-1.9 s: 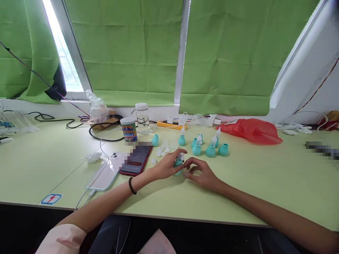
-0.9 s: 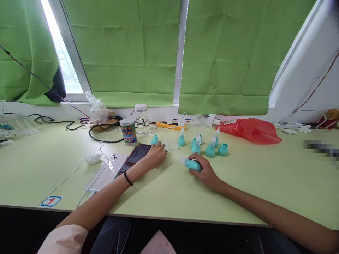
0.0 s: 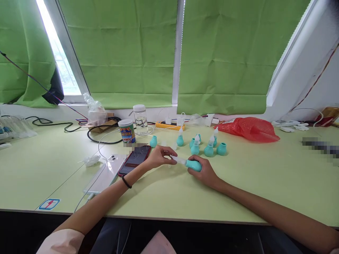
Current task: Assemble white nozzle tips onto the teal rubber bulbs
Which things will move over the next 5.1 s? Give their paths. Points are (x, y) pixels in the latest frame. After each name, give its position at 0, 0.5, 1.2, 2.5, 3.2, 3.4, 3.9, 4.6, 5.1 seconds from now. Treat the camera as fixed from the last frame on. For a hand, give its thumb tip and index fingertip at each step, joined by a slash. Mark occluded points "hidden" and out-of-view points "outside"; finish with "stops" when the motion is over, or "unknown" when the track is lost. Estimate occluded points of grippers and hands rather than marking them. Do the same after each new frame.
teal rubber bulb: (194, 166) (194, 167) (194, 170) (193, 172) (201, 156) (198, 157) (198, 160) (198, 159) (200, 156)
white nozzle tip: (175, 159) (176, 160) (177, 167) (177, 169) (190, 147) (197, 144) (202, 146) stops
translucent nozzle connector: (183, 162) (182, 163) (183, 169) (182, 170) (195, 151) (198, 149) (201, 151) stops
translucent nozzle connector: hidden hidden hidden hidden hidden hidden hidden (176, 146) (183, 155)
left hand: (177, 164)/(177, 158) (176, 163)/(179, 158) (176, 170)/(179, 165) (177, 172)/(179, 167) (167, 151)/(169, 150) (165, 151)/(168, 147) (169, 167)/(172, 165) (178, 146)/(178, 146) (183, 152)/(184, 153)
right hand: (190, 169)/(189, 165) (187, 169)/(188, 166) (187, 174)/(184, 171) (187, 175)/(185, 172) (194, 155)/(195, 152) (197, 153)/(197, 152) (199, 152)/(201, 140) (198, 152)/(202, 141) (188, 165)/(190, 155)

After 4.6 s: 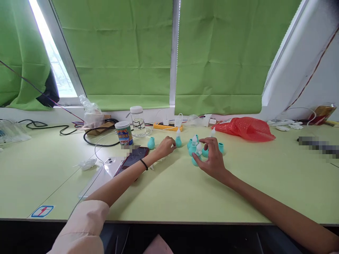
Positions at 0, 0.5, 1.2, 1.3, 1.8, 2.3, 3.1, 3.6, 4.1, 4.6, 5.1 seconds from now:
translucent nozzle connector: (174, 147) (181, 156) (185, 165) (185, 165) (185, 165) (185, 165) (185, 168) (184, 168) (183, 167) (184, 167) (179, 161)
left hand: (176, 147)/(176, 148) (181, 154)/(182, 154) (182, 162)/(183, 162) (182, 163)/(183, 163) (182, 164)/(183, 163) (181, 163)/(181, 163) (184, 167)/(183, 167) (182, 166)/(182, 166) (182, 162)/(182, 166) (183, 166)/(182, 160) (178, 158)/(179, 158)
right hand: (196, 153)/(200, 141) (186, 167)/(188, 157) (184, 170)/(183, 164) (185, 169)/(182, 164) (185, 168)/(182, 163) (185, 169)/(182, 162) (184, 172)/(181, 165) (184, 172)/(181, 165) (183, 171)/(180, 164) (184, 172)/(181, 165) (187, 166)/(187, 158)

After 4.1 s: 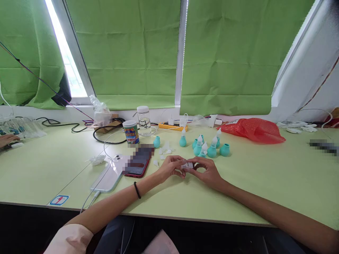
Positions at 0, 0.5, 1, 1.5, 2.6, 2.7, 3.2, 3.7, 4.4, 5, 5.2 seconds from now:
teal rubber bulb: (225, 150) (225, 150) (225, 150) (224, 151) (198, 166) (197, 166) (198, 166) (198, 169) (200, 170) stops
translucent nozzle connector: (188, 166) (189, 166) (185, 160) (179, 159) (182, 159) (183, 160) (186, 163) (186, 164) (188, 167) stops
left hand: (187, 161)/(187, 165) (188, 164)/(187, 159) (183, 157)/(184, 156) (181, 156)/(183, 155) (183, 159)/(182, 159) (183, 159)/(183, 159) (186, 160)/(185, 163) (187, 166)/(186, 164) (190, 169)/(192, 166) (191, 173)/(194, 169) (191, 172)/(194, 167)
right hand: (189, 169)/(186, 163) (189, 170)/(187, 164) (193, 165)/(192, 157) (220, 140)/(225, 135) (198, 174)/(196, 168) (198, 172)/(197, 168) (196, 170)/(197, 168) (195, 174)/(197, 172) (199, 180)/(202, 176) stops

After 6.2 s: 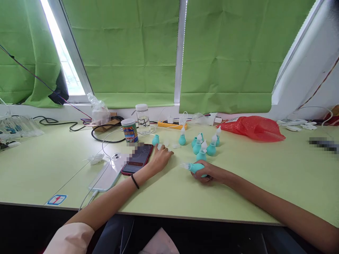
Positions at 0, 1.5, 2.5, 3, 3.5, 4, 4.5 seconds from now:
teal rubber bulb: (198, 169) (199, 164) (197, 167) (196, 171) (191, 156) (187, 147) (187, 148)
white nozzle tip: hidden (180, 158) (181, 158) (182, 160) (182, 141) (187, 136) (188, 136)
translucent nozzle connector: (186, 166) (187, 161) (186, 161) (186, 163) (185, 146) (187, 140) (188, 140)
left hand: (170, 154)/(173, 154) (181, 158)/(186, 157) (180, 154)/(184, 161) (183, 156)/(185, 164) (184, 139)/(185, 144) (191, 141)/(189, 141) (169, 142)/(168, 142)
right hand: (195, 178)/(199, 175) (196, 168)/(200, 167) (190, 173)/(195, 172) (187, 171)/(187, 172) (189, 164)/(190, 160) (186, 170)/(189, 171) (186, 171)/(189, 171)

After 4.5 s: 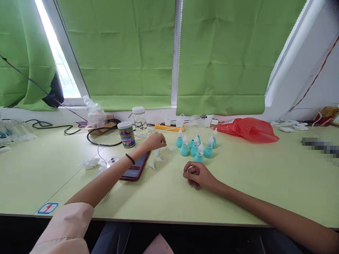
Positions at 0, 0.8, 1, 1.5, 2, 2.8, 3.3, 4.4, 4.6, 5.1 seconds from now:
translucent nozzle connector: hidden (173, 148) (175, 149) (179, 168) (184, 169) (186, 168) (184, 168) stops
left hand: (166, 145)/(166, 145) (172, 149)/(175, 148) (172, 151)/(175, 151) (179, 166)/(181, 166) (184, 167)/(184, 168) (184, 165)/(186, 166) stops
right hand: (183, 174)/(186, 175) (183, 175)/(186, 176) (183, 175)/(187, 176) (185, 171)/(185, 159) (184, 170)/(181, 167) (186, 165)/(181, 165) (185, 169)/(180, 165) (184, 171)/(178, 169) (184, 171)/(180, 169) (186, 169)/(182, 169)

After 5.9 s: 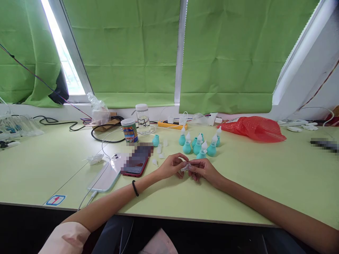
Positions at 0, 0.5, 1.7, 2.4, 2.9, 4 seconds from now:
teal rubber bulb: (156, 141) (156, 141) (159, 135) (182, 172) (178, 172) (181, 177)
translucent nozzle connector: (186, 168) (185, 168) (188, 168) (193, 165) (188, 171) (187, 176)
left hand: (188, 163)/(189, 162) (188, 163)/(190, 161) (160, 134)/(159, 132) (189, 176)/(186, 169) (179, 176)/(177, 175) (178, 178)/(180, 176)
right hand: (188, 167)/(184, 165) (188, 168)/(182, 167) (188, 172)/(184, 166) (191, 167)/(191, 165) (188, 174)/(184, 169) (186, 177)/(192, 184)

